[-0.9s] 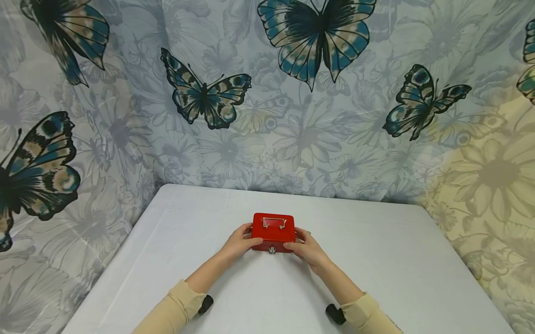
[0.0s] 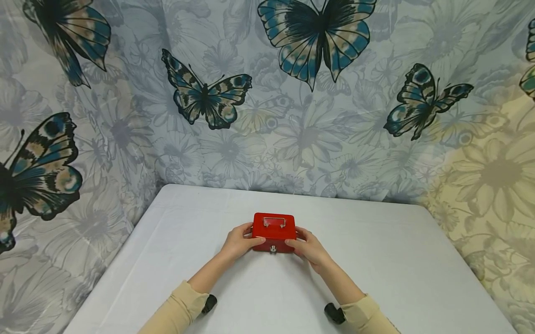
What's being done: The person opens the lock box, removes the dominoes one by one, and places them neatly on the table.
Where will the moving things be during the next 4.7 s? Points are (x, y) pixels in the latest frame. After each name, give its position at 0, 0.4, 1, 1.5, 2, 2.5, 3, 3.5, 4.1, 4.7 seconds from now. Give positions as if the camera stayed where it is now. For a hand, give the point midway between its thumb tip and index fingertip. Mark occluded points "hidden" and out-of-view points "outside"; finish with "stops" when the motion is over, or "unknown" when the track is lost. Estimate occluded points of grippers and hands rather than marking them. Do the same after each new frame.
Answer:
left hand: (267, 231) (266, 228) (265, 223) (265, 222) (265, 220) (263, 216) (267, 212) stops
right hand: (297, 235) (298, 232) (298, 230) (298, 226) (295, 220) (294, 218) (295, 218) (295, 218) (315, 225) (319, 236)

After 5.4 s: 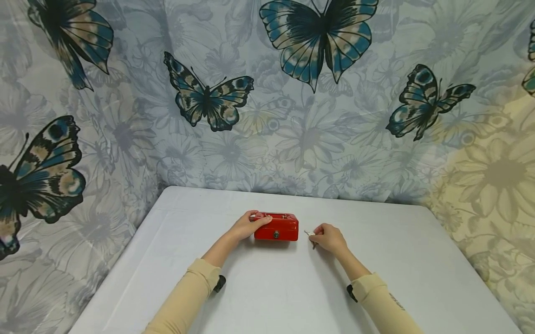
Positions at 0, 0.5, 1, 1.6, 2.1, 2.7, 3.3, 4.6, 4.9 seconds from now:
small silver keys on a ring: (312, 238) (312, 239) (312, 234) (304, 233) (289, 238) (283, 242) (281, 242) stops
right hand: (321, 238) (321, 240) (322, 236) (312, 233) (298, 237) (294, 243) (288, 240) (284, 237) (283, 236)

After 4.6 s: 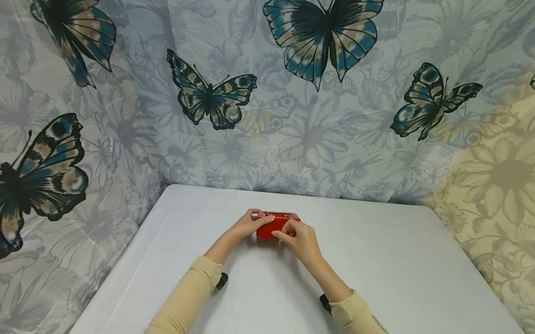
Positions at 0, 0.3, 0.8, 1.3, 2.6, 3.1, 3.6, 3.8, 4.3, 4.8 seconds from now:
red metal lock box: (278, 225) (278, 225) (277, 225) (278, 225) (278, 226) (279, 227) (278, 228) (279, 231) (278, 235) (278, 238)
small silver keys on a ring: (280, 238) (280, 238) (281, 236) (282, 237) (281, 237) (280, 240) (280, 244) (280, 249) (279, 258) (279, 263)
left hand: (273, 214) (272, 214) (273, 214) (273, 215) (273, 215) (272, 217) (272, 221) (273, 224) (274, 230) (274, 235)
right hand: (286, 236) (286, 235) (286, 237) (287, 238) (290, 238) (305, 226) (306, 230) (306, 233) (306, 238) (306, 242)

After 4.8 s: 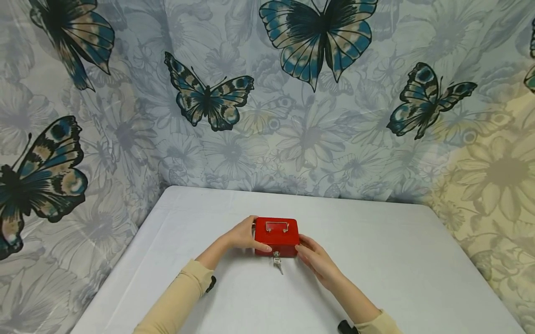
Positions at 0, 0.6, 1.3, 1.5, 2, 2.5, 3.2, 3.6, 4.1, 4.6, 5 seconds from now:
right hand: (304, 241) (305, 244) (296, 236) (294, 236) (293, 237) (293, 237) (295, 234) (296, 228) (299, 218) (301, 211) (303, 207)

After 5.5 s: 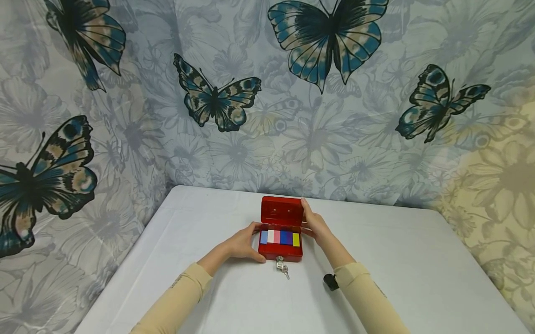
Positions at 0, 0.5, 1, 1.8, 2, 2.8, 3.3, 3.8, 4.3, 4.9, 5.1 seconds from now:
right hand: (309, 208) (308, 207) (307, 206) (315, 219) (307, 223) (281, 238) (275, 240) (273, 244) (272, 248) (271, 245) (271, 244)

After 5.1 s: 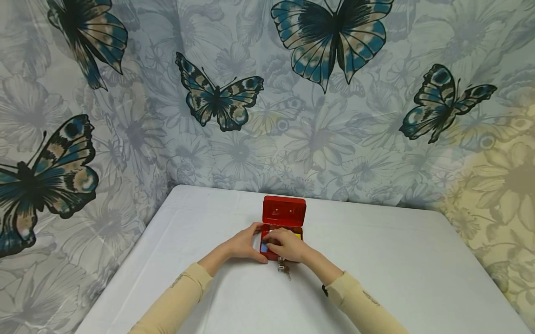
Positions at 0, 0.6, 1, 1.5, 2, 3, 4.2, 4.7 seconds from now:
light blue domino: (264, 246) (264, 246) (265, 246) (264, 245) (265, 243) (276, 240) (298, 235) (308, 239)
right hand: (273, 244) (271, 246) (272, 247) (272, 248) (272, 245) (282, 242) (306, 236) (316, 239)

